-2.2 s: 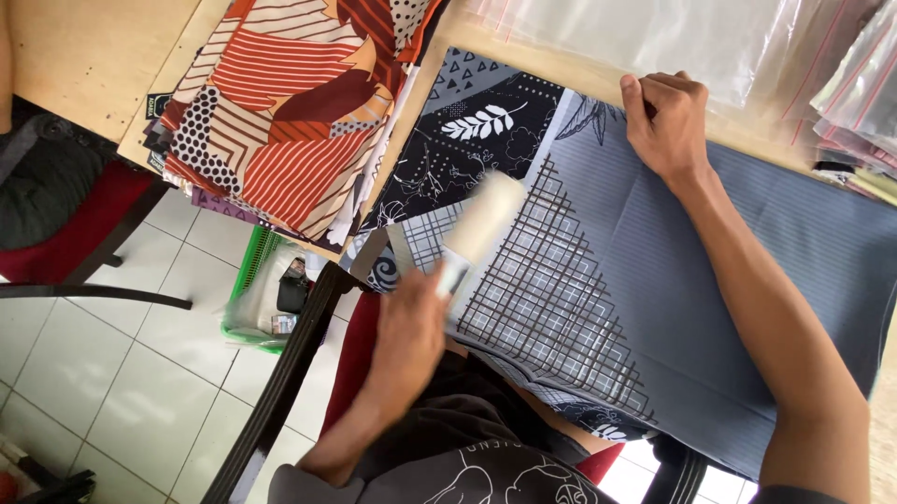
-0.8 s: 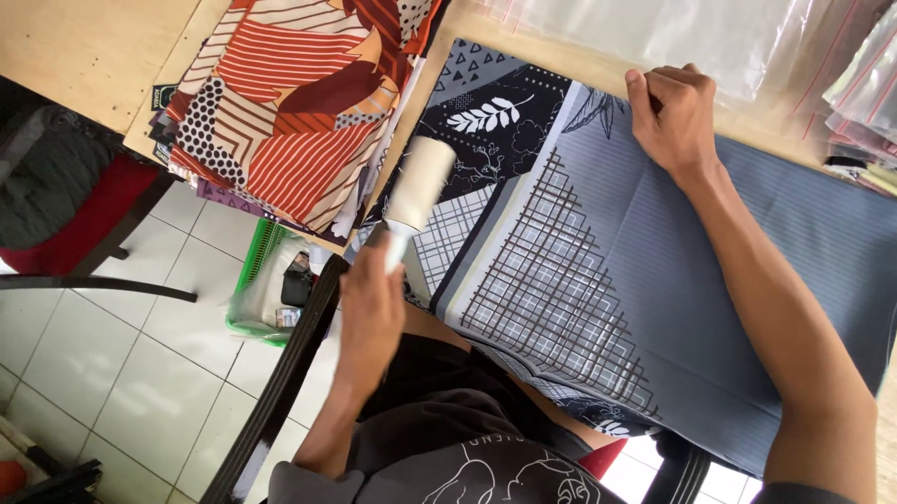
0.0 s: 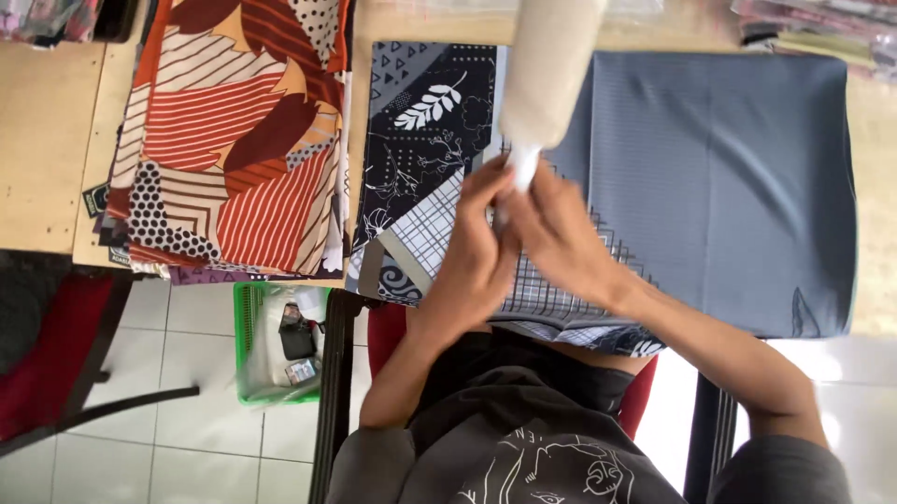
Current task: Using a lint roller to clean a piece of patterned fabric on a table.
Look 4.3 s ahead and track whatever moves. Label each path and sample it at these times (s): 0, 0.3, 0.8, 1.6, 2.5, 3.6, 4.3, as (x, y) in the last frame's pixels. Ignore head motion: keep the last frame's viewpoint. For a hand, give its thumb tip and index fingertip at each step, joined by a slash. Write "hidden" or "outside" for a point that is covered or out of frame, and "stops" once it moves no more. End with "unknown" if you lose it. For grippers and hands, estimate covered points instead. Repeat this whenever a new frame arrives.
white lint roller: (540, 105) (614, 108) (478, 246) (624, 229) (826, 243) (883, 194) (877, 191)
left hand: (512, 213)/(516, 168) (445, 5)/(459, 26) (497, 26)/(507, 54) (507, 26)/(510, 60) (570, 117)/(570, 51) (807, 162)/(853, 123) (677, 110)/(711, 77)
right hand: (511, 188)/(495, 187) (577, 164)/(565, 183) (471, 306)/(479, 297) (601, 305)/(586, 295) (769, 308)/(766, 286) (806, 262)/(790, 245) (809, 262)/(799, 240)

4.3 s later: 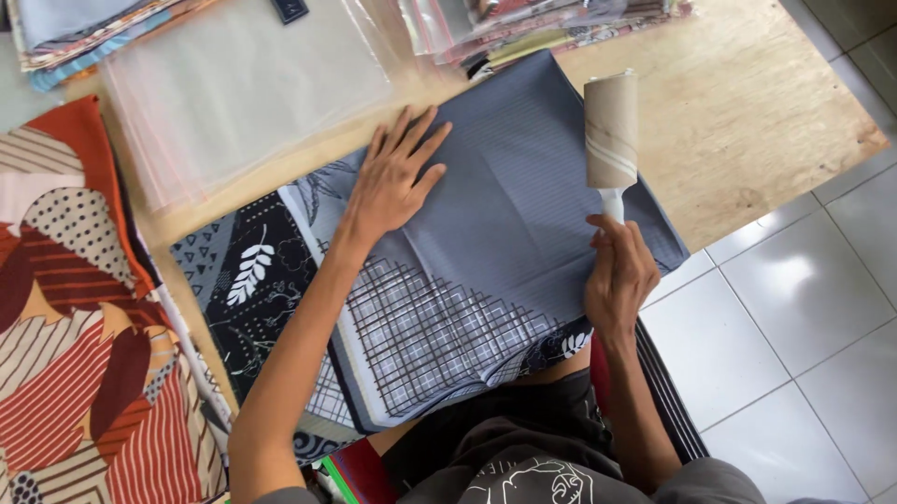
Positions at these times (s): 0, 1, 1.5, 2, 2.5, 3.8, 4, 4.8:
white lint roller: (611, 154) (492, 194) (487, 198) (467, 263) (645, 199) (545, 116) (448, 171) (530, 127)
left hand: (444, 164)/(452, 126) (400, 165)/(409, 130) (399, 165)/(408, 130) (398, 167)/(406, 130) (396, 170)/(401, 132) (351, 156)/(356, 154) stops
right hand: (607, 231)/(589, 218) (520, 253)/(504, 252) (522, 257)/(507, 256) (505, 338)/(483, 327) (636, 274)/(621, 258) (553, 177)/(536, 174) (491, 219)/(476, 222) (535, 196)/(527, 178)

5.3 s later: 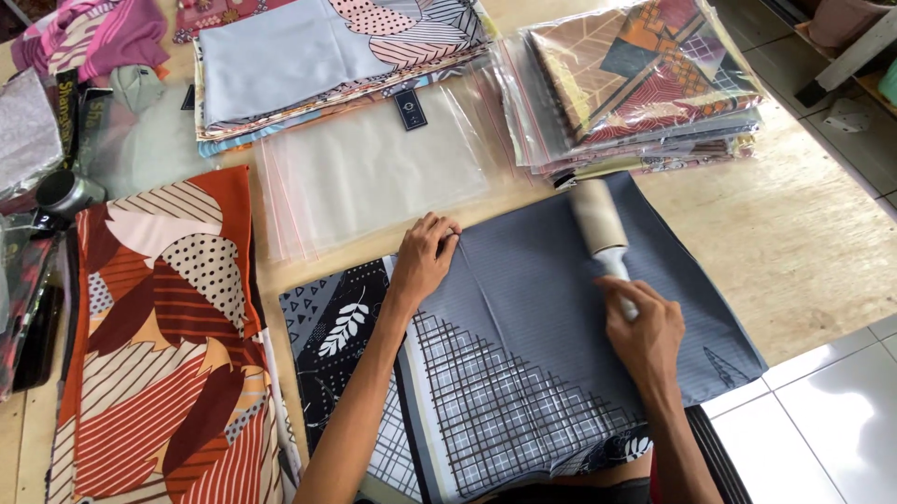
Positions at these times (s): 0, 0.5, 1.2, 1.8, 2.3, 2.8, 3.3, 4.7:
white lint roller: (603, 234) (617, 227) (612, 226) (569, 241) (604, 226) (623, 222) (642, 232) (580, 341)
right hand: (610, 295)/(598, 284) (620, 282)/(609, 275) (613, 281)/(600, 281) (588, 296)/(578, 297) (610, 283)/(600, 281) (624, 281)/(607, 281) (637, 288)/(622, 281) (616, 400)/(598, 387)

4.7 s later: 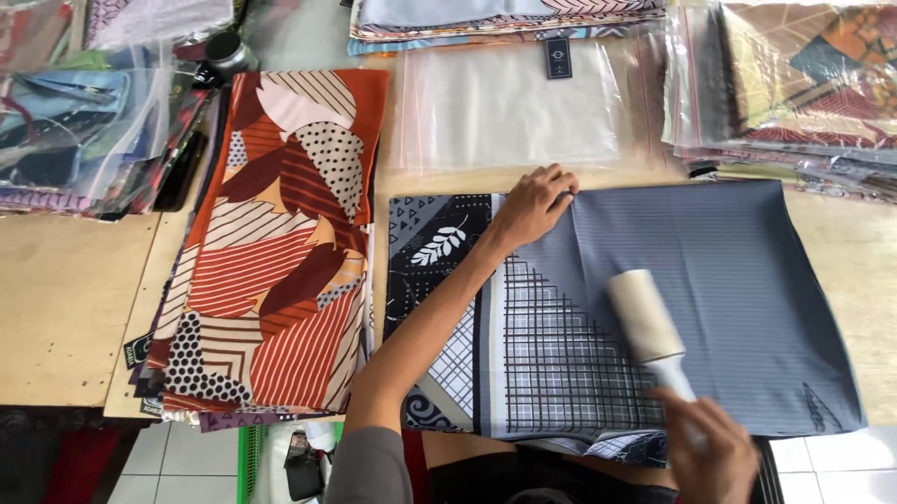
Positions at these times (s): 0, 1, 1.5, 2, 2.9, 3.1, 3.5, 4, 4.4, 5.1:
white lint roller: (655, 339) (813, 353) (656, 331) (769, 294) (434, 200) (443, 287) (434, 220) (436, 210) (441, 196) (422, 241)
left hand: (569, 196)/(572, 196) (573, 204)/(571, 192) (571, 202)/(567, 198) (583, 231)/(581, 203) (501, 426)/(509, 373) (480, 419)/(477, 365) (477, 419)/(465, 361) (476, 418)/(463, 361) (476, 422)/(462, 366) (410, 426)/(393, 412)
right hand: (673, 406)/(660, 387) (792, 415)/(780, 393) (665, 394)/(650, 384) (734, 363)/(790, 335) (475, 221)/(468, 203) (487, 285)/(475, 271) (475, 234)/(466, 216) (480, 228)/(474, 214) (480, 218)/(474, 202) (468, 244)/(465, 237)

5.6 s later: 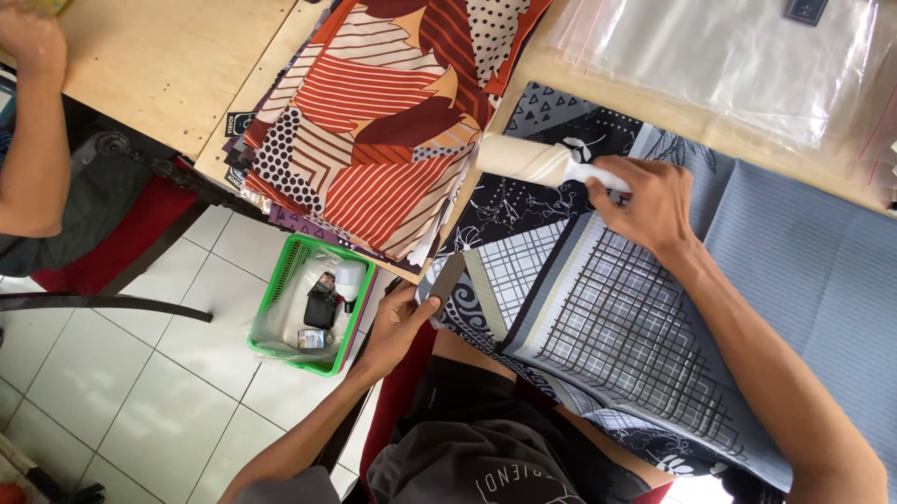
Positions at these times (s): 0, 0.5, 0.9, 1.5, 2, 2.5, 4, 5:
white lint roller: (544, 165) (543, 147) (555, 139) (553, 140) (582, 110) (556, 193) (618, 130) outside
left hand: (437, 300)/(442, 296) (445, 307)/(420, 315) (437, 312)/(420, 321) (435, 316)/(411, 326) (451, 311)/(431, 302) (510, 323)/(523, 273) (501, 312)/(499, 247) (553, 294)/(554, 230)
right hand: (592, 183)/(597, 172) (591, 164)/(594, 159) (603, 165)/(603, 156) (597, 163)/(600, 146) (619, 149)/(629, 132) (608, 219)/(603, 201) (608, 209)/(623, 177) outside/(789, 503)

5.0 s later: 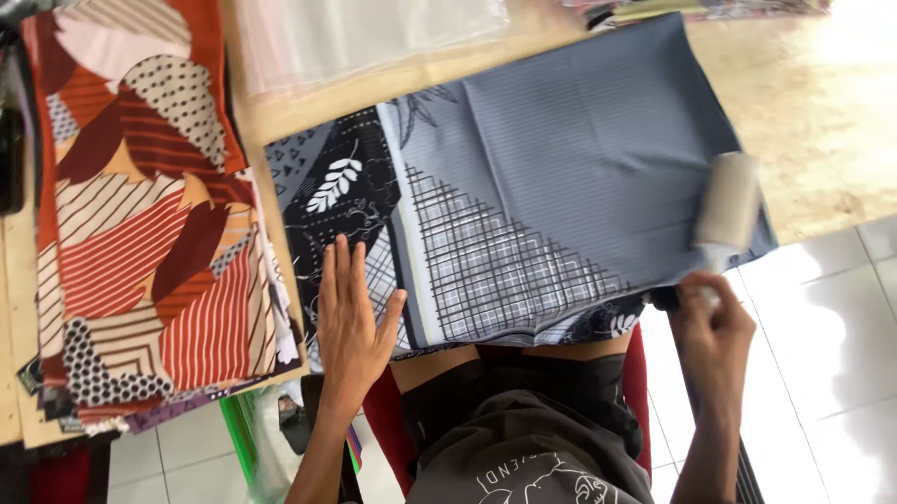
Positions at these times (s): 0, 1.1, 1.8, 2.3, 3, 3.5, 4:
white lint roller: (723, 225) (599, 34) outside outside (612, 23) (708, 145) (762, 124)
blue-gray patterned fabric: (513, 224) (513, 211) (500, 160) (485, 126) (478, 113) (478, 113) (484, 141)
left hand: (401, 291)/(360, 242) (313, 144)/(307, 131) outside outside (317, 138)/(300, 95) (381, 349)/(376, 305) (351, 331)/(350, 331)
right hand: (684, 286)/(677, 290) (627, 42)/(629, 27) outside unknown

